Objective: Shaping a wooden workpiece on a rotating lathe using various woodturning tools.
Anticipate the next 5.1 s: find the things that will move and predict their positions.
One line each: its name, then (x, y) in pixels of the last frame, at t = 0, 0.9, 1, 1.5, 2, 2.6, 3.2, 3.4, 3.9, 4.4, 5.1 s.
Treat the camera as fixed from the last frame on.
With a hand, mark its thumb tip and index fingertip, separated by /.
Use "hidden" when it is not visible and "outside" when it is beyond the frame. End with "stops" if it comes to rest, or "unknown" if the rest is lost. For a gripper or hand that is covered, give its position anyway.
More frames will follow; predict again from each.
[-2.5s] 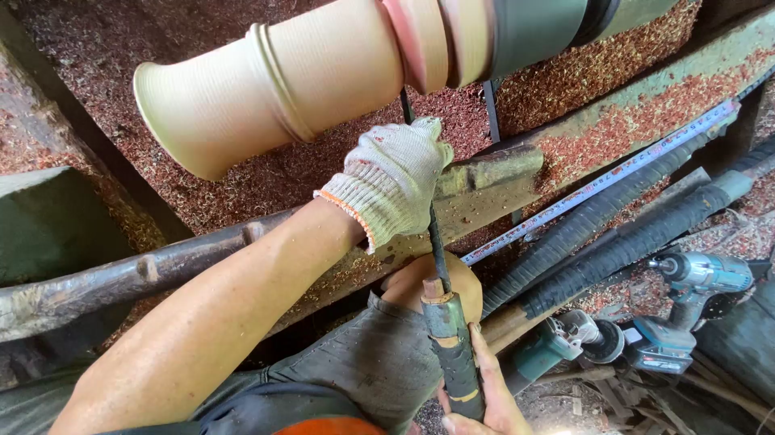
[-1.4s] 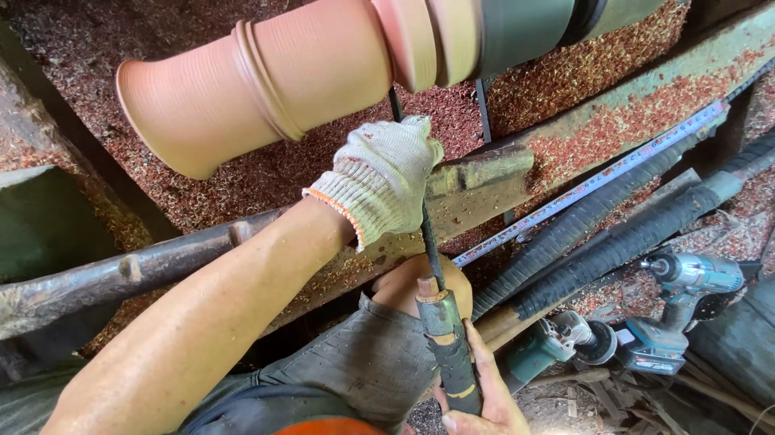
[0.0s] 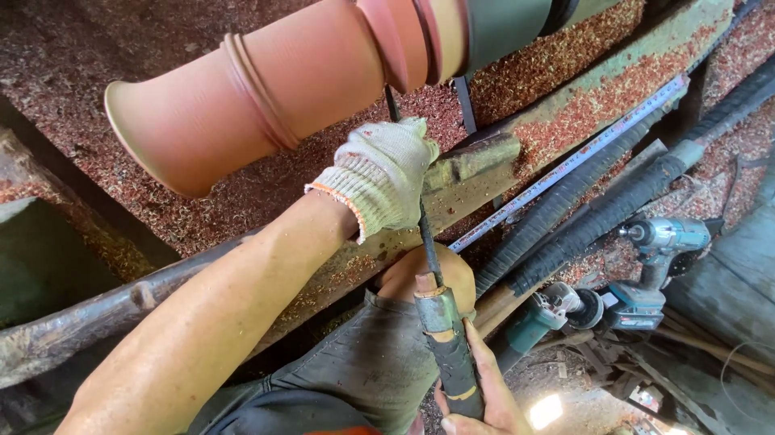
woodturning chisel with black tape-wrapped handle: (435, 271) (438, 263) (438, 263) (442, 260) (442, 261) (444, 262) (448, 262) (449, 265) (438, 270) (456, 225) (490, 225)
left hand: (401, 209)/(413, 164) (403, 204)/(414, 163) (404, 204)/(416, 161) (412, 195)/(423, 153) (403, 204)/(411, 164) (407, 197)/(412, 165) (408, 197)/(413, 168) (413, 194)/(422, 166) (343, 62)/outside (351, 88)/outside (266, 240)/(167, 196)
right hand: (448, 420)/(466, 326) (453, 403)/(468, 317) (453, 398)/(469, 314) (459, 392)/(473, 309) (465, 396)/(470, 302) (468, 401)/(473, 311) (461, 411)/(478, 311) (461, 421)/(481, 319) (474, 335)/(454, 322) (513, 294)/(503, 271) (545, 311)/(529, 264)

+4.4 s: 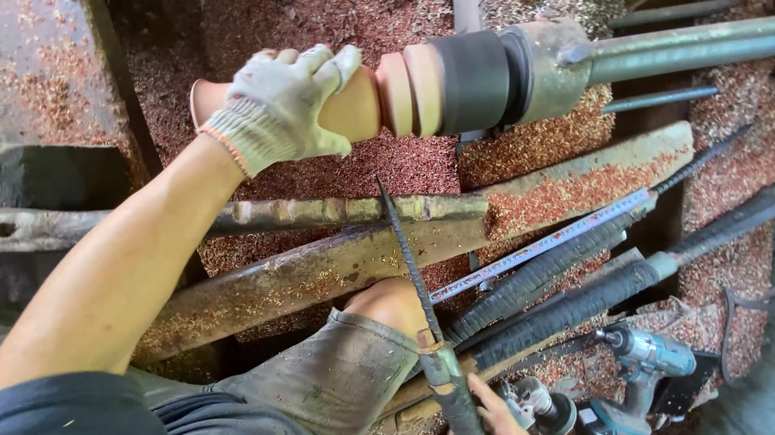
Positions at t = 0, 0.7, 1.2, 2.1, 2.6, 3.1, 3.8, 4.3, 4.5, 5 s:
woodturning chisel with black tape-wrapped handle: (430, 317) (453, 311) (435, 282) (420, 282) (416, 282) (442, 271) (439, 263) (433, 263) stops
left hand: (348, 153)/(351, 48) (251, 245)/(194, 191) (391, 203)/(412, 178) (382, 222)/(383, 191) (387, 224)/(399, 195) (400, 189)/(409, 176) (380, 206)/(374, 184) (382, 206)/(372, 176) stops
right hand: (474, 402)/(469, 376) (491, 407)/(486, 359) (462, 409)/(474, 324) (443, 405)/(447, 330) (420, 398)/(435, 327) (477, 391)/(475, 312) (498, 374)/(482, 300) (477, 370)/(467, 300) (473, 370)/(468, 305) (470, 373)/(467, 307)

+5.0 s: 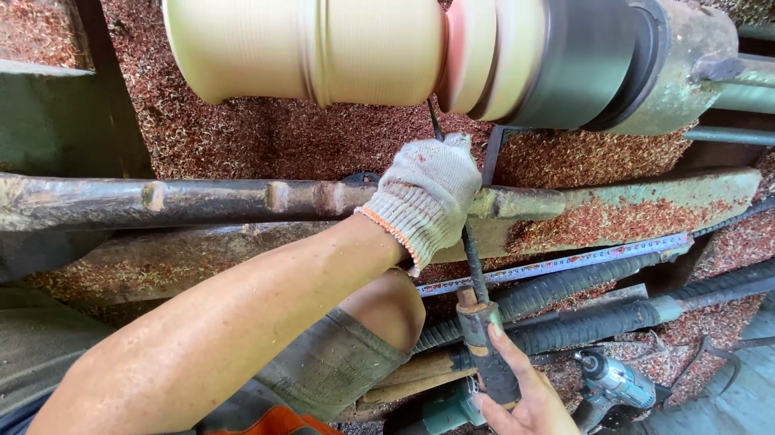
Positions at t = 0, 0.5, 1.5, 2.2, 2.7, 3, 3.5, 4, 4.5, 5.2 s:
woodturning chisel with black tape-wrapped handle: (477, 279) (477, 277) (480, 279) (478, 282) (475, 312) (424, 327) (410, 308) stops
left hand: (446, 202)/(445, 159) (446, 213)/(445, 161) (449, 202)/(445, 160) (451, 203)/(448, 162) (468, 204)/(493, 176) (456, 229)/(482, 208) (412, 241)/(452, 198) (431, 230)/(437, 189) (413, 241)/(441, 198) (426, 230)/(446, 192)
right hand: (480, 397)/(496, 328) (480, 396)/(493, 327) (486, 398)/(498, 326) (480, 397)/(493, 331) outside/(483, 375) outside/(417, 387) outside/(403, 370) outside/(405, 365) outside/(405, 365) outside/(414, 358)

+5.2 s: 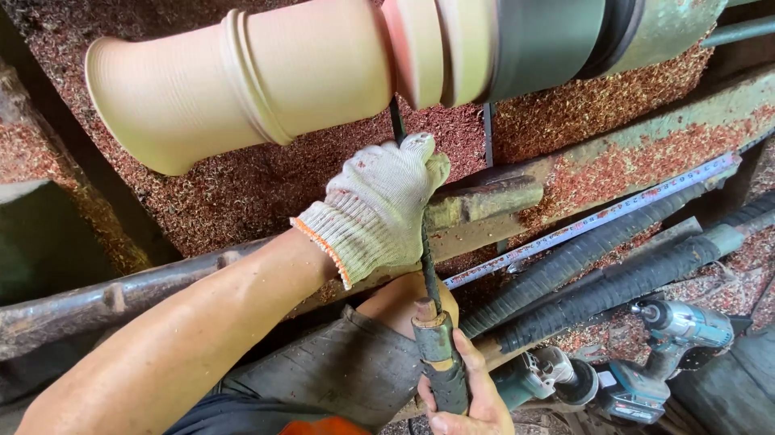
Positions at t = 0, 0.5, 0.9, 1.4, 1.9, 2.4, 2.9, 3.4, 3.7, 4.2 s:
left hand: (422, 213)/(433, 167) (416, 217)/(421, 172) (415, 227)/(433, 168) (407, 237)/(429, 172) (414, 218)/(423, 174) (417, 223)/(415, 176) (407, 229)/(413, 181) (406, 227)/(415, 185) (405, 225)/(414, 188) (402, 231)/(416, 189)
right hand: (439, 428)/(456, 332) (438, 426)/(453, 330) (428, 424)/(451, 334) (427, 414)/(446, 335) (429, 415)/(450, 336) (433, 422)/(451, 329) (435, 430)/(454, 333) (427, 430)/(456, 332) (426, 432)/(457, 333) (427, 424)/(457, 333)

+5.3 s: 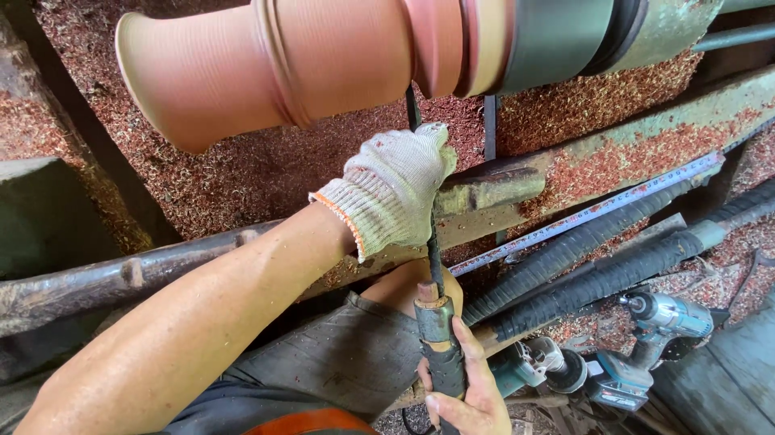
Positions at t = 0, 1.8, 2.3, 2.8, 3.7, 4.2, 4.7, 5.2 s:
woodturning chisel with black tape-wrapped handle: (436, 272) hidden hidden (454, 317) (450, 279) (454, 275) (457, 274) (462, 273)
left hand: (430, 215)/(434, 160) (314, 135)/(331, 22) (240, 129)/(240, 17) (423, 200)/(478, 189) (453, 187)/(479, 154) (448, 191)/(468, 164) (452, 193)/(469, 158) (457, 194)/(472, 153)

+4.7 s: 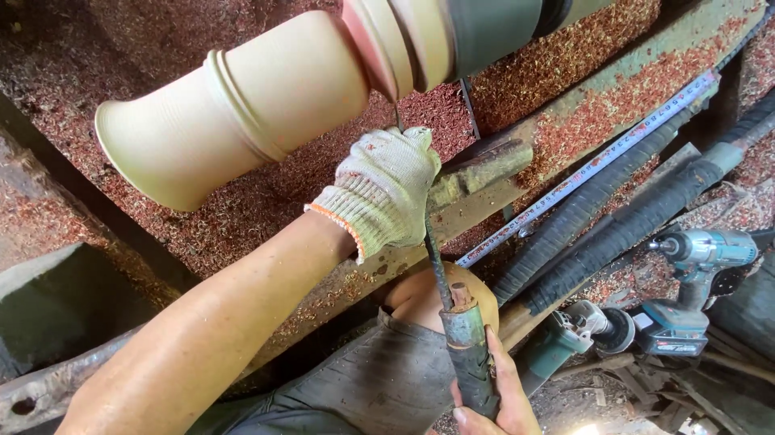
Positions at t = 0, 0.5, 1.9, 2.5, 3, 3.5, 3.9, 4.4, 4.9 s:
left hand: (405, 210)/(412, 172) (411, 210)/(413, 167) (407, 208)/(417, 168) (412, 211)/(417, 162) (413, 213)/(417, 160) (412, 210)/(416, 160) (414, 205)/(426, 166) (414, 209)/(427, 171) (412, 210)/(422, 167)
right hand: (458, 412)/(488, 334) (461, 414)/(491, 330) (466, 413)/(497, 332) (471, 411)/(499, 325) (477, 411)/(504, 323) (475, 408)/(502, 322) (472, 413)/(501, 326) (466, 415)/(494, 327) (473, 411)/(502, 324)

